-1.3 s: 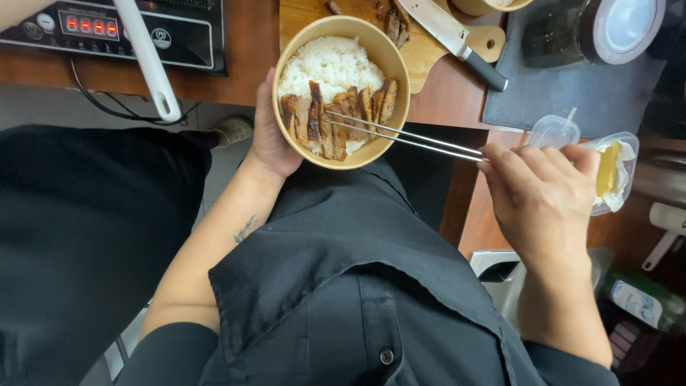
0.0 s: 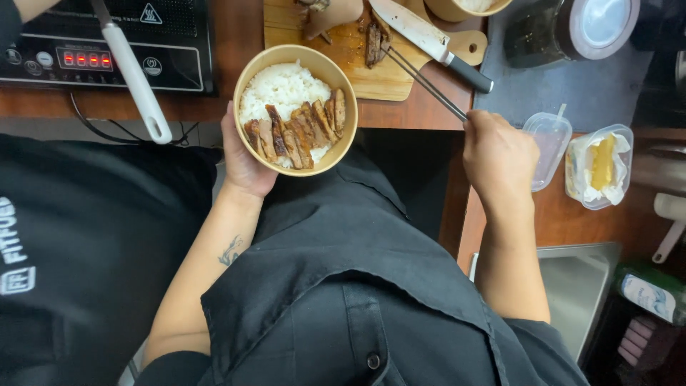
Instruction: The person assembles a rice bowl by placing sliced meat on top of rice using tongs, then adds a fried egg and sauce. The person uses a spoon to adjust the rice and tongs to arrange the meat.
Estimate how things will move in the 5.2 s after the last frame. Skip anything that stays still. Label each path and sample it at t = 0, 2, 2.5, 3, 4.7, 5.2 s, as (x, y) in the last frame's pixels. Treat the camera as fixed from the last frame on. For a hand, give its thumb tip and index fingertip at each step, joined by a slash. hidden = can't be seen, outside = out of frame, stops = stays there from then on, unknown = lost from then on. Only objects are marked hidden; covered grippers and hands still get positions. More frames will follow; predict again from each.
long metal tweezer tongs: (431, 88) (426, 163) (399, 164) (398, 160) (397, 142) (416, 125)
thin browned meat slice: (373, 45) (334, 159) (315, 161) (311, 156) (307, 157) (311, 147)
left hand: (227, 94)/(271, 79) (221, 111)/(270, 74) (216, 108)/(268, 72) (215, 107)/(267, 71) unknown
right hand: (470, 127)/(471, 123) (523, 174)/(510, 172) (498, 162)/(480, 163) (501, 159)/(483, 167) (498, 103)/(472, 110) (526, 82)/(490, 96)

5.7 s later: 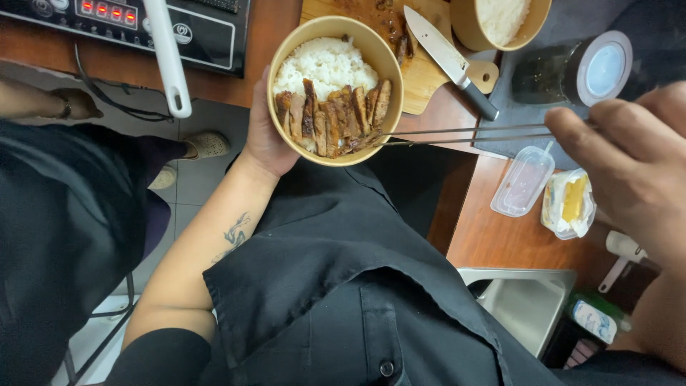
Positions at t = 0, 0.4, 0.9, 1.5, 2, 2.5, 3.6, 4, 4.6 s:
paper bowl of rice and sliced meat: (334, 90) (339, 94) (335, 91) (310, 83) (312, 79) (318, 71) (330, 73) (336, 80) (343, 82)
long metal tweezer tongs: (466, 134) (453, 133) (460, 127) (456, 90) (447, 82) (463, 79) (398, 153) (416, 160) (409, 154)
thin browned meat slice: (364, 142) (358, 141) (358, 134) (353, 106) stops
dark seared meat slice: hidden hidden hidden (410, 35) (410, 35) (407, 21) (322, 113) (328, 122) (325, 122)
left hand: (271, 71)/(321, 55) (271, 73)/(324, 58) (263, 66)/(315, 47) (247, 63)/(299, 47) (249, 58)/(299, 46) (256, 53)/(303, 40) (264, 66)/(306, 43) (268, 70)/(316, 49) (275, 68)/(323, 49)
right hand: (587, 121)/(555, 113) (571, 105)/(534, 107) (562, 107)/(540, 104) (511, 117)/(508, 116) (499, 116)/(496, 118) (526, 125)/(521, 118) (485, 164)/(477, 180) (506, 161)/(500, 182) (495, 161)/(488, 170)

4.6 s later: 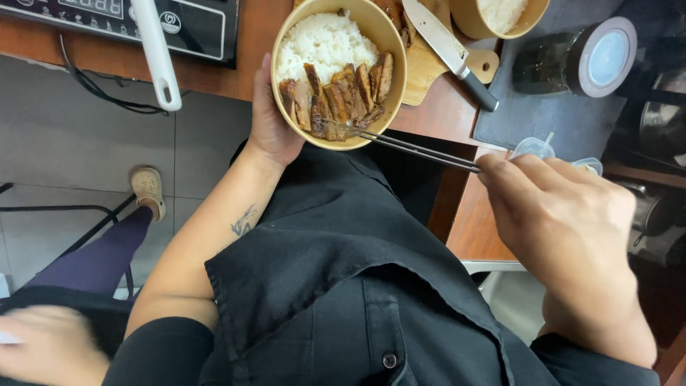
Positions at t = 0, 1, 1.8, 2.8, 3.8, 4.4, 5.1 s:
paper bowl of rice and sliced meat: (339, 73) (345, 76) (352, 79) (314, 67) (313, 56) (325, 62) (323, 65)
long metal tweezer tongs: (407, 147) (413, 113) (409, 113) (458, 79) (472, 79) (429, 117) (421, 130)
golden meat slice: (399, 42) (399, 42) (399, 42) (399, 42) hidden (339, 95) (342, 102)
left hand: (268, 59)/(317, 38) (274, 57)/(325, 39) (282, 60)/(330, 40) (256, 56)/(304, 36) (248, 48)/(291, 25) (256, 51)/(304, 29) (254, 56)/(303, 31)
right hand: (496, 154)/(488, 163) (500, 139)/(496, 142) (497, 142)/(492, 139) (512, 113)/(514, 120) (542, 130)/(539, 126) (508, 143)/(506, 137) (506, 160)/(504, 156)

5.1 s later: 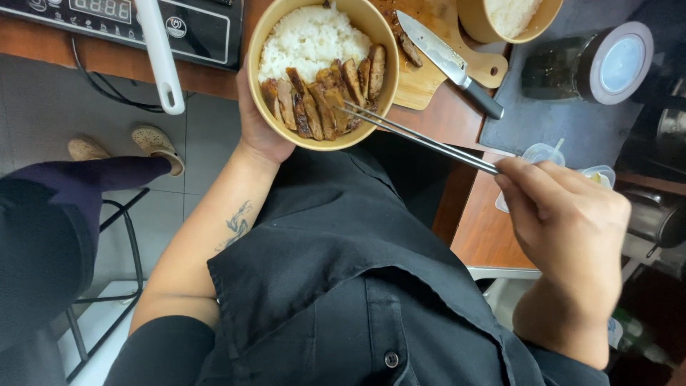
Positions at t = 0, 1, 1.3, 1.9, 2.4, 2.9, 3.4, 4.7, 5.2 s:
paper bowl of rice and sliced meat: (324, 71) (302, 59) (307, 61) (319, 55) (324, 63) (336, 71) (336, 68) (341, 73) (338, 75)
long metal tweezer tongs: (420, 137) (454, 89) (454, 90) (388, 155) (385, 161) (375, 147) (382, 142) (386, 164) (371, 150)
golden meat slice: (336, 110) (352, 102) (352, 102) (352, 102) (352, 102) (352, 102) (352, 102) hidden hidden
long browned meat slice: (409, 49) (409, 49) (411, 48) (307, 98) (297, 110) (307, 108) (310, 101) (295, 110) (287, 113)
left hand: (254, 62)/(304, 36) (238, 61)/(286, 30) (236, 56)/(284, 28) (249, 62)/(286, 28) (250, 68)/(295, 34) (262, 66)/(313, 39) (262, 59)/(310, 32) (269, 64)/(320, 42) (264, 67)/(311, 39)
right hand: (506, 170)/(504, 166) (509, 134)/(512, 131) (502, 131)/(504, 133) (453, 194)/(453, 184) (459, 203)/(461, 196) (454, 183)/(453, 181) (459, 183)/(460, 176) (459, 200)/(460, 194) (444, 189)/(446, 189)

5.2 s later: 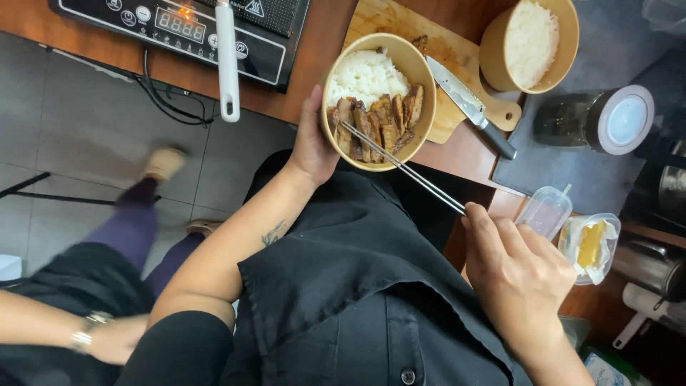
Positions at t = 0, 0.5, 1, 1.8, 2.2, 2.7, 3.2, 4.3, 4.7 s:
paper bowl of rice and sliced meat: (378, 102) (381, 108) (375, 99) (368, 81) (375, 93) (376, 125) (348, 111) (338, 112) (337, 111)
long metal tweezer tongs: (405, 168) (413, 158) (427, 172) (402, 167) (414, 178) (426, 184) (480, 131) (467, 119) (471, 79)
left hand: (316, 88)/(357, 70) (318, 90)/(362, 77) (310, 86)/(355, 69) (301, 80)/(345, 59) (311, 75)/(358, 56) (309, 71)/(356, 58) (301, 69)/(343, 68) (289, 74)/(324, 72) (294, 75)/(326, 74)
right hand: (471, 209)/(473, 210) (477, 203)/(477, 200) (494, 219)/(498, 215) (470, 219)/(471, 209) (488, 219)/(497, 208) (515, 190)/(513, 193) (528, 169)/(530, 159) (498, 155)/(502, 150) (480, 124)/(489, 108)

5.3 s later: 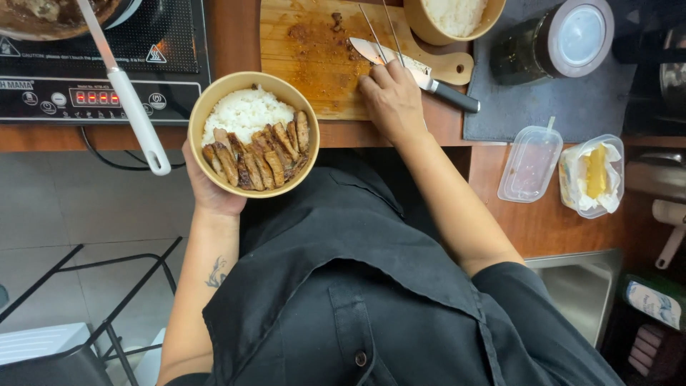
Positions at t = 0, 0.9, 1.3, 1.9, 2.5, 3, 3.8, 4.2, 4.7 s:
paper bowl of rice and sliced meat: (254, 134) (255, 119) (253, 112) (257, 108) (247, 114) (251, 119) (266, 129) (280, 162) (269, 173)
long metal tweezer tongs: (390, 56) (390, 89) stops
left hand: (201, 116)/(246, 102) (187, 94)/(238, 79) (190, 85)/(241, 75) (200, 79)/(252, 71) (201, 93)/(255, 87) (192, 100)/(246, 92) (207, 117)/(258, 105) (208, 140)/(261, 118) (199, 162)/(251, 139)
right hand: (372, 79)/(370, 85) (353, 17)/(351, 12) (353, 20)/(352, 26) (348, 62)/(351, 65) (335, 20)/(334, 14) (337, 11)/(340, 19) (385, 143)/(373, 128) (301, 119)/(294, 121) (289, 129)/(279, 135)

